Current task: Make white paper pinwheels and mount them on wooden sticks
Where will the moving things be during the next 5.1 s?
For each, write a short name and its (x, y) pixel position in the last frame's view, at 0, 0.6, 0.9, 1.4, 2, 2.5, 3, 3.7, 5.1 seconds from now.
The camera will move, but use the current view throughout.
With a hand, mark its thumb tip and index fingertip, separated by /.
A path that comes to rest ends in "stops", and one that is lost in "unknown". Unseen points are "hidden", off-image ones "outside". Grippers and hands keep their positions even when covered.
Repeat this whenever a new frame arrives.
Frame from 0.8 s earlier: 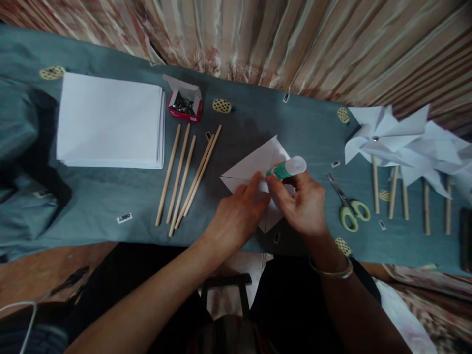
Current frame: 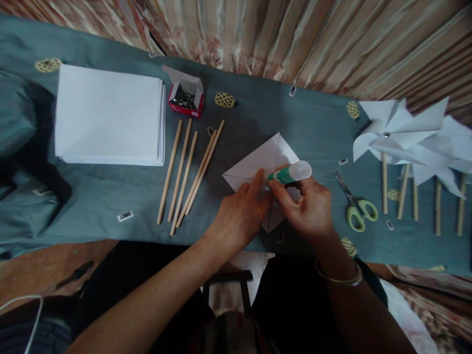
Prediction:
green and white glue stick: (288, 174) (294, 177) (298, 175) (297, 171) (300, 168) (326, 163) (299, 188) (278, 211) (147, 179)
left hand: (259, 207)/(273, 193) (259, 207)/(271, 195) (261, 207)/(269, 198) (261, 207)/(269, 198) (260, 207)/(269, 197) (268, 186)/(271, 174) (262, 171)/(268, 170) (253, 190)/(265, 184) (147, 192)/(146, 171)
right hand: (272, 183)/(275, 178) (277, 186)/(281, 178) (280, 182)/(285, 177) (279, 177)/(283, 176) (288, 171)/(287, 167) (352, 156)/(325, 162) (312, 197)/(297, 189) (293, 236)/(285, 215) (297, 221)/(289, 202)

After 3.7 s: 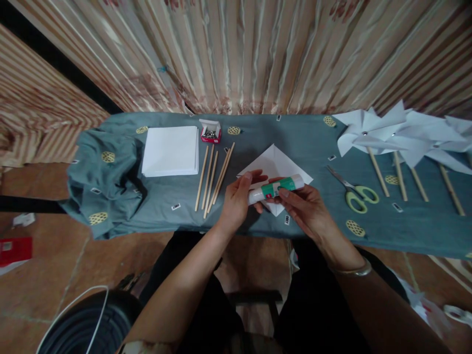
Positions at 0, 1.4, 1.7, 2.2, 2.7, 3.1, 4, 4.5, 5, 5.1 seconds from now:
green and white glue stick: (276, 189) (187, 185) (183, 185) stops
left hand: (253, 170)/(265, 173) (190, 189)/(188, 177) (186, 186)/(182, 176) (246, 205)/(242, 204) (262, 216)/(273, 204) (265, 206)/(270, 189) (276, 205)/(278, 191) (273, 199)/(280, 188) (267, 199)/(282, 185) (267, 198)/(282, 184)
right hand: (279, 191)/(276, 184) (287, 190)/(283, 182) (295, 192)/(291, 184) (291, 199)/(285, 192) (298, 205)/(292, 193) (286, 209)/(284, 189) (289, 194)/(279, 192) (286, 186)/(285, 186) stops

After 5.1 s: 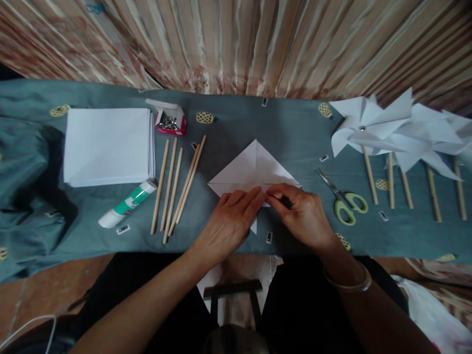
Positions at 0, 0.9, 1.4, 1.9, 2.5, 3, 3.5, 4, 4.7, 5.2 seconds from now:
left hand: (246, 214)/(265, 196) (253, 211)/(264, 195) (246, 201)/(259, 187) (242, 202)/(258, 187) (245, 203)/(258, 187) (243, 205)/(258, 187) (245, 204)/(258, 188) (252, 207)/(261, 196) stops
right hand: (268, 196)/(265, 198) (268, 195)/(264, 198) (269, 197)/(264, 191) (267, 162)/(266, 151) (275, 154)/(268, 155) (292, 176)/(291, 177) (295, 171)/(282, 165) (274, 177)/(271, 184) (267, 176)/(269, 187) (267, 179)/(274, 188)

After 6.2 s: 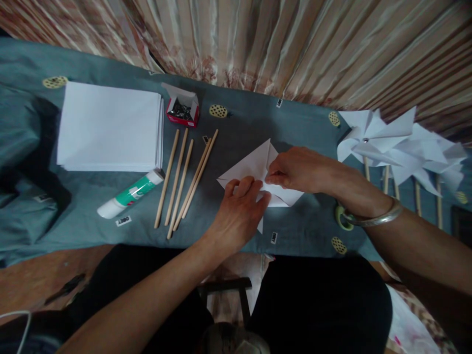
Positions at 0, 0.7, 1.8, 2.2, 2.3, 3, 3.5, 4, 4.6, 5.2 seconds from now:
slit white paper square for a pinwheel: (264, 183) (263, 183) (264, 184) (263, 185) (264, 187) (268, 185) (268, 192) (273, 194) (275, 195) (269, 190)
left hand: (256, 204)/(267, 198) (256, 204)/(267, 198) (259, 206)/(268, 199) (253, 209)/(271, 198) (254, 207)/(270, 196) (230, 184)/(237, 164) (232, 193)/(236, 175) (254, 227)/(258, 214) (264, 233)/(266, 222) (229, 207)/(231, 193)
right hand: (268, 179)/(276, 185) (264, 179)/(272, 179) (273, 173)/(288, 153) (298, 178)/(298, 170) (300, 182)/(298, 173) (284, 227)/(272, 216) (288, 226)/(278, 215) (303, 221)/(293, 212) (316, 214)/(303, 205) (261, 229)/(253, 219)

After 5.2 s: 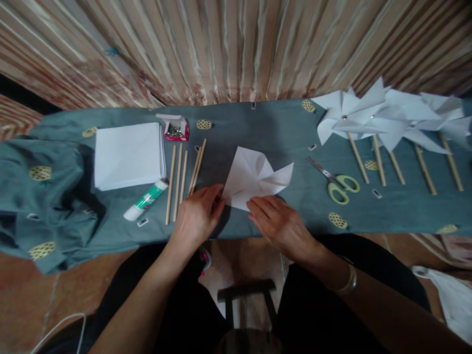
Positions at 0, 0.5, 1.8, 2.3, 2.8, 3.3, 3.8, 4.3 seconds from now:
left hand: (223, 199)/(224, 188) (237, 223)/(243, 210) (250, 196)/(255, 187) (251, 192)/(258, 182) (250, 189)/(258, 179) (250, 189)/(259, 178) (253, 188)/(257, 179) (257, 183)/(259, 180)
right hand: (254, 214)/(247, 207) (275, 211)/(266, 205) (263, 188)/(260, 186) (261, 184)/(262, 186) (261, 183)/(261, 185) (261, 182)/(262, 186) (265, 181)/(267, 187) (280, 174)/(277, 177)

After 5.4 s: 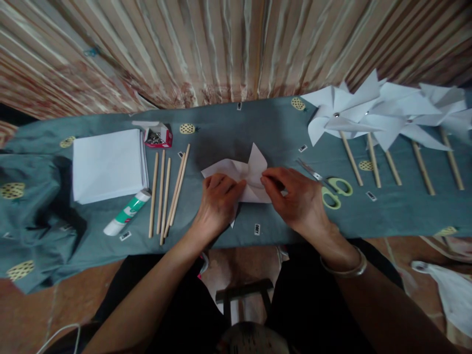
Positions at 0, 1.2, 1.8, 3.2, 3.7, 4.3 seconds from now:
left hand: (235, 191)/(246, 183) (232, 202)/(236, 198) (234, 201)/(241, 194) (239, 216)/(242, 210) (238, 211)/(241, 209) (235, 211)/(239, 207)
right hand: (265, 178)/(262, 179) (253, 197)/(247, 191) (249, 217)/(245, 197) (268, 211)/(261, 213) (267, 211)/(259, 208) (266, 214)/(260, 205)

